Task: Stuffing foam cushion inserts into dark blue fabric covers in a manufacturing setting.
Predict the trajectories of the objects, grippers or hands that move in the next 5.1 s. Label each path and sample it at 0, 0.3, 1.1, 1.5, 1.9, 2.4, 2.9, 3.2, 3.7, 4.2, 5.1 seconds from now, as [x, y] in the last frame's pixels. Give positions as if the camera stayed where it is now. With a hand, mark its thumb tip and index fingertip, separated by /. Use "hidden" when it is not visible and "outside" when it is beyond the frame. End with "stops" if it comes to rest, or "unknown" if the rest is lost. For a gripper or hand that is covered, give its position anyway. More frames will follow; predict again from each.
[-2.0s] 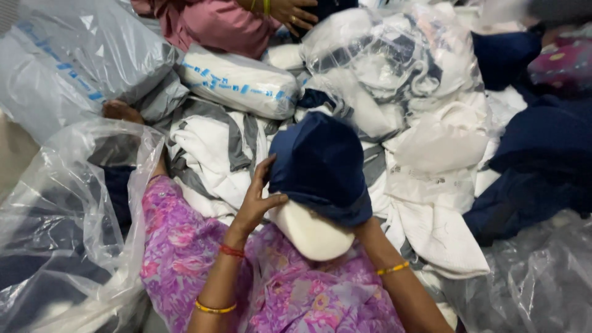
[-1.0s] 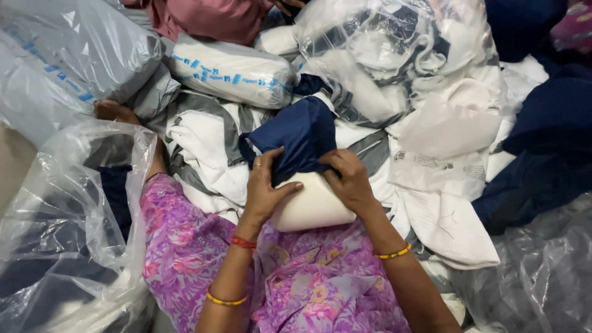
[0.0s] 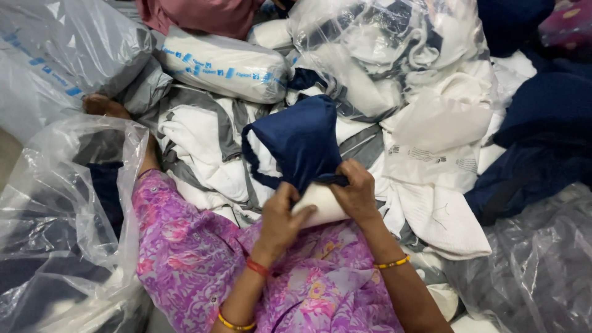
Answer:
dark blue fabric cover: [298, 141] [314, 136] [304, 139] [300, 156] [296, 150] [276, 146] [260, 143] [296, 164] [284, 162] [282, 137] [253, 149]
white foam cushion insert: [319, 203] [323, 195] [348, 180] [345, 183] [335, 183] [305, 172] [286, 165] [268, 168] [254, 165] [297, 177] [269, 197]
left hand: [315, 209]/[297, 196] [313, 207]/[298, 187] [327, 166]/[315, 149] [307, 176]/[304, 167] [314, 183]/[302, 165] [276, 171]/[264, 156] [250, 168]/[242, 156] [230, 178]/[222, 168] [242, 196]/[222, 181] [277, 206]/[248, 188] [268, 195]/[251, 177]
right hand: [329, 181]/[342, 177] [335, 170]/[354, 171] [322, 226]/[340, 157] [341, 214]/[339, 166] [323, 211]/[314, 183] [283, 186]/[276, 165] [253, 169]/[254, 160] [234, 174]/[236, 169] [222, 172]/[223, 164] [326, 144]/[323, 139] [266, 179]/[281, 143]

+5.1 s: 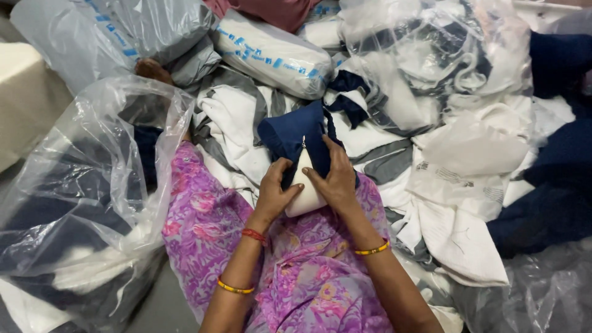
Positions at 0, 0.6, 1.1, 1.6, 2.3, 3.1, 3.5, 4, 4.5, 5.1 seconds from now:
dark blue fabric cover: [298, 137] [298, 141] [357, 150] [352, 148] [317, 158] [271, 127] [262, 138] [261, 148] [260, 166] [257, 182]
white foam cushion insert: [303, 187] [307, 187] [333, 173] [322, 168] [296, 148] [294, 161] [280, 178] [282, 193] [285, 212] hidden
left hand: [302, 185]/[289, 164] [305, 202]/[287, 184] [326, 155]/[318, 151] [298, 175]/[298, 175] [295, 193]/[285, 184] [289, 177]/[261, 160] [278, 161]/[240, 142] [280, 186]/[243, 166] [282, 210]/[247, 191] [211, 166]/[203, 180]
right hand: [305, 169]/[327, 136] [308, 167]/[329, 140] [327, 225]/[332, 162] [326, 205]/[312, 161] [288, 180]/[288, 171] [317, 155]/[311, 149] [295, 179]/[284, 181] [279, 181]/[297, 151] [282, 179]/[303, 145] [258, 194]/[290, 159]

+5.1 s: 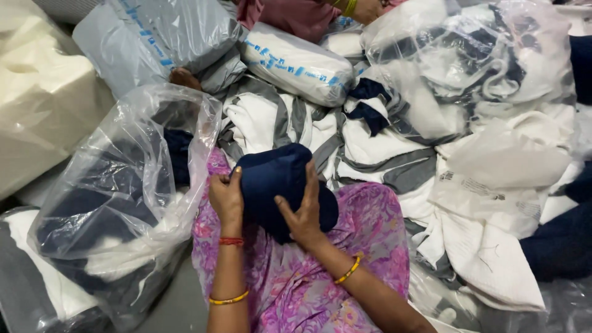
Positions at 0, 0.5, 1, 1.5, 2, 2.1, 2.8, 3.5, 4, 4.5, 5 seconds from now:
dark blue fabric cover: [279, 187] [272, 208] [267, 220] [273, 223] [296, 244] [294, 254] [284, 255] [293, 213] [291, 220] [311, 161] [311, 154]
white foam cushion insert: hidden hidden hidden hidden [348, 249] [336, 264] [330, 268] [301, 263] [299, 273] [301, 193] [305, 194]
left hand: [239, 169]/[231, 182] [218, 186]/[228, 203] [276, 199]/[259, 194] [272, 190]/[252, 201] [257, 217]/[230, 227] [277, 218]/[254, 213] [238, 222]/[236, 233] [263, 177]/[249, 177] [250, 181]/[253, 190] [297, 183]/[290, 179] [296, 186]/[289, 177]
right hand: [278, 198]/[310, 166] [288, 186]/[292, 164] [277, 185]/[261, 178] [286, 187]/[279, 180] [318, 203]/[310, 186] [300, 220]/[301, 198] [295, 232]/[297, 204] [300, 254]/[317, 216] [309, 279]/[323, 230] [313, 198]/[332, 170] [305, 183]/[327, 159]

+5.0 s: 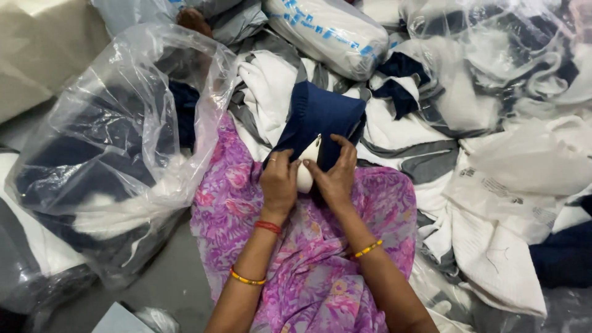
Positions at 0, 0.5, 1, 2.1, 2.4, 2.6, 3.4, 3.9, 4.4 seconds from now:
white foam cushion insert: [306, 170] [303, 157] [302, 158] [296, 164] [310, 163] [313, 162] hidden hidden hidden
left hand: [298, 160]/[291, 150] [294, 148]/[283, 143] [289, 147]/[289, 148] [297, 165]/[287, 162] [304, 167]/[297, 158] [308, 163]/[302, 158] [323, 172]/[321, 170] [329, 184]/[329, 175] [329, 185]/[328, 180]
right hand: [307, 159]/[335, 136] [308, 143]/[331, 118] [302, 144]/[323, 118] [299, 149]/[309, 124] [310, 153]/[328, 128] [315, 156]/[334, 129] [329, 158]/[342, 137] [336, 164]/[346, 171] [330, 168]/[338, 171]

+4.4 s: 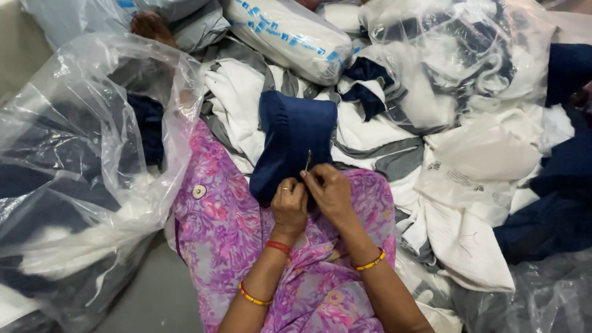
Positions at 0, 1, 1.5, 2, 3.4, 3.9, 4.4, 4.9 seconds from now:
dark blue fabric cover: [294, 143] [290, 145] [298, 145] [298, 147] [296, 165] [284, 152] [280, 159] [290, 158]
white foam cushion insert: hidden hidden hidden hidden [309, 192] [307, 184] [305, 177] [304, 169]
left hand: [304, 191]/[302, 186] [307, 190]/[301, 190] [308, 190]/[301, 190] [303, 191]/[299, 188] [297, 186]/[294, 189] [297, 172]/[298, 163] [300, 173]/[291, 172] [301, 179]/[293, 177]
right hand: [304, 174]/[312, 176] [311, 160]/[311, 155] [312, 165]/[315, 161] [306, 186]/[310, 184] [303, 187]/[319, 155] [303, 144]/[308, 130] [308, 154]/[304, 141] [314, 161]/[309, 157]

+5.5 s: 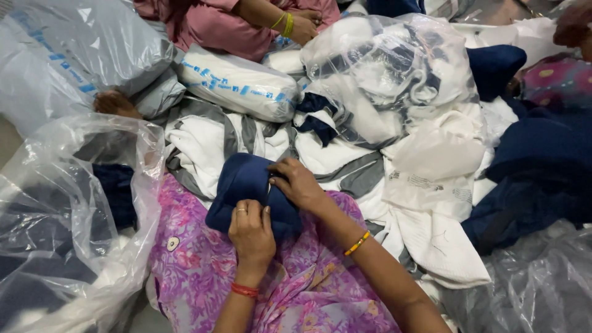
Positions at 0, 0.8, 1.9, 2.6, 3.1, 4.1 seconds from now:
dark blue fabric cover: [250, 192] [253, 194] [250, 193] [257, 217] [258, 220] [253, 215]
left hand: [268, 207]/[260, 207] [271, 215]/[265, 214] [260, 211]/[254, 208] [260, 211]/[249, 203] [265, 213]/[261, 208] [246, 218]/[244, 220]
right hand: [272, 180]/[270, 169] [274, 183]/[279, 177] [267, 198]/[272, 195] [269, 214]/[287, 194] [268, 220]/[281, 187] [259, 207]/[268, 179]

